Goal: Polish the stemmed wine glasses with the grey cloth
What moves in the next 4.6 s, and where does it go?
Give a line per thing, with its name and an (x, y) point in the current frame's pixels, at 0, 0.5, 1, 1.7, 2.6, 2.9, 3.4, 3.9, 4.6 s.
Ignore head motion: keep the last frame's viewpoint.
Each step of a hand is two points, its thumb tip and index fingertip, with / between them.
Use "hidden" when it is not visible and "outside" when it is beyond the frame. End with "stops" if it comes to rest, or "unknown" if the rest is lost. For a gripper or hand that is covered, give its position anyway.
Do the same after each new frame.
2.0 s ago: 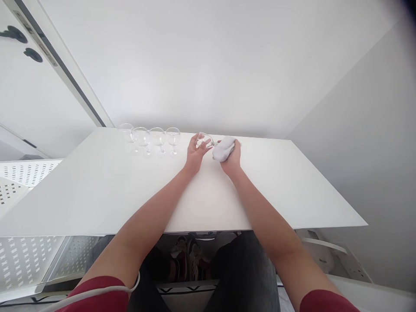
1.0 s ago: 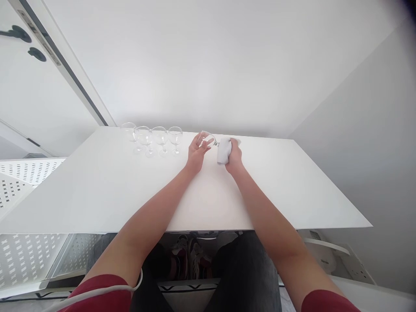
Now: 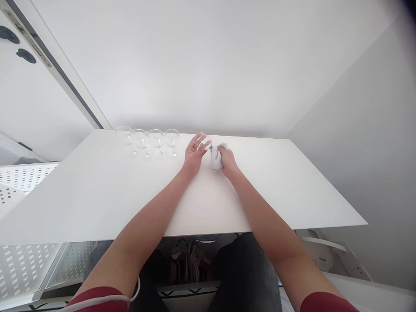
grey cloth: (216, 157) (217, 150) (219, 147) (215, 157) (214, 154) (215, 159) (215, 151) (215, 159) (210, 152)
right hand: (217, 145)/(218, 150) (219, 144)/(221, 146) (221, 144)/(222, 146) (218, 146)/(219, 150) (217, 144)/(218, 148) (215, 146)/(216, 150) (217, 144)/(218, 148) (218, 146)/(218, 149) (204, 155)/(207, 154)

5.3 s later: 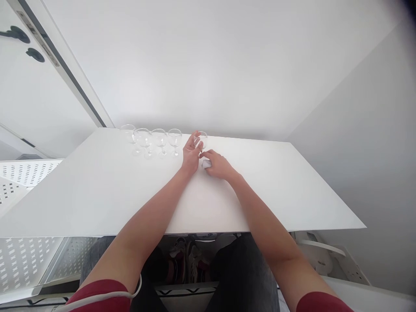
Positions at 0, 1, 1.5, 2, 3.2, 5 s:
grey cloth: (206, 163) (227, 161) (189, 152) (202, 146) (207, 150) (209, 143)
stemmed wine glass: (202, 144) (245, 141) stops
stemmed wine glass: (176, 140) (176, 140) (176, 140) (196, 132) (191, 142) (194, 140)
right hand: (208, 167)/(201, 159) (228, 160)/(231, 157) (192, 155)/(188, 129) (201, 141)/(199, 137) (215, 146)/(217, 149) (208, 147)/(209, 137)

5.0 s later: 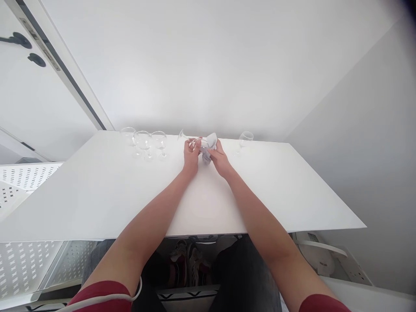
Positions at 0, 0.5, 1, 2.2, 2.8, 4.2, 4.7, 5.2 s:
grey cloth: (209, 145) (207, 148) (208, 147) (206, 147) (208, 151) (198, 153) (208, 151) (212, 150)
stemmed wine glass: (194, 142) (200, 143) (198, 143) (195, 143) (198, 143) (195, 141) (199, 142) (203, 142)
right hand: (208, 148)/(208, 138) (207, 147)/(207, 132) (208, 147)/(207, 136) (203, 154)/(206, 136) (210, 157)/(205, 138) (204, 152)/(206, 134) (209, 150)/(210, 135) (210, 153)/(216, 132)

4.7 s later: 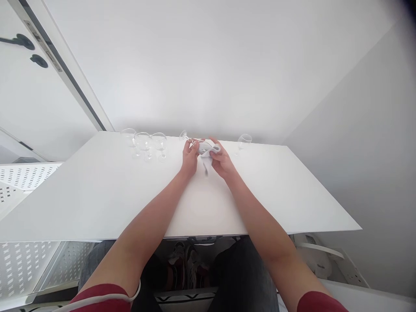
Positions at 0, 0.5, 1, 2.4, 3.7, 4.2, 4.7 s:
grey cloth: (207, 153) (211, 152) (225, 147) (218, 147) (223, 149) (215, 145) (215, 145)
stemmed wine glass: (198, 144) (202, 143) (216, 147) (215, 152) (220, 154) (216, 151) (213, 151)
left hand: (198, 141)/(198, 143) (205, 144)/(204, 140) (205, 145)/(210, 146) (215, 155)/(211, 164) (220, 161)/(212, 169) (216, 160)/(209, 166) (214, 154)/(209, 163)
right hand: (208, 152)/(209, 137) (209, 155)/(215, 134) (229, 143)/(235, 129) (222, 140)/(212, 144) (224, 140)/(222, 146) (211, 148)/(219, 139) (211, 145)/(216, 144)

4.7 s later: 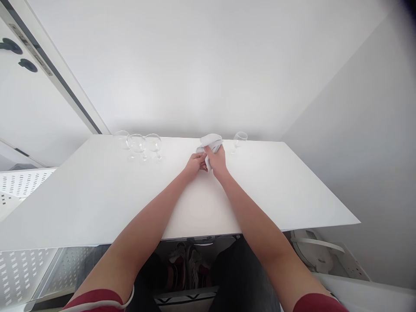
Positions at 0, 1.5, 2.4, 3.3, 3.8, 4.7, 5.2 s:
grey cloth: (211, 145) (218, 146) hidden (206, 143) (206, 147) (203, 160) (200, 159)
stemmed wine glass: (209, 151) (215, 153) (213, 149) (208, 147) (211, 141) (198, 146) (197, 145)
left hand: (210, 154)/(205, 163) (213, 158)/(208, 167) (213, 158)/(206, 166) (209, 153)/(206, 161) (202, 150)/(202, 150) (198, 143)/(204, 148) (201, 145)/(202, 146)
right hand: (206, 145)/(211, 143) (217, 141)/(215, 143) unknown

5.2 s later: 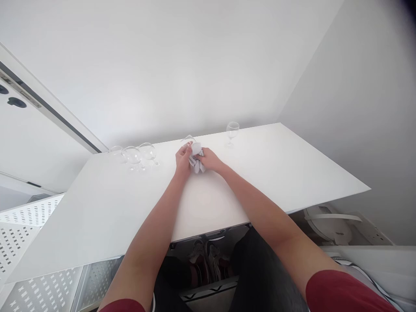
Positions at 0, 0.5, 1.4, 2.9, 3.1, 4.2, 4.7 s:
grey cloth: (196, 158) (196, 163) (196, 155) (201, 152) (201, 147) (209, 154) (206, 149)
left hand: (193, 144)/(195, 145) (187, 143)/(196, 145) (194, 146)/(196, 142) (183, 143)/(187, 135) (179, 143)/(189, 139) (198, 149)/(194, 144) (194, 149)/(189, 144)
right hand: (192, 156)/(196, 156) (190, 156)/(193, 158) (193, 156)/(195, 153) (199, 145)/(200, 143) (198, 150)/(198, 143) (207, 140)/(206, 146) (206, 143)/(205, 149)

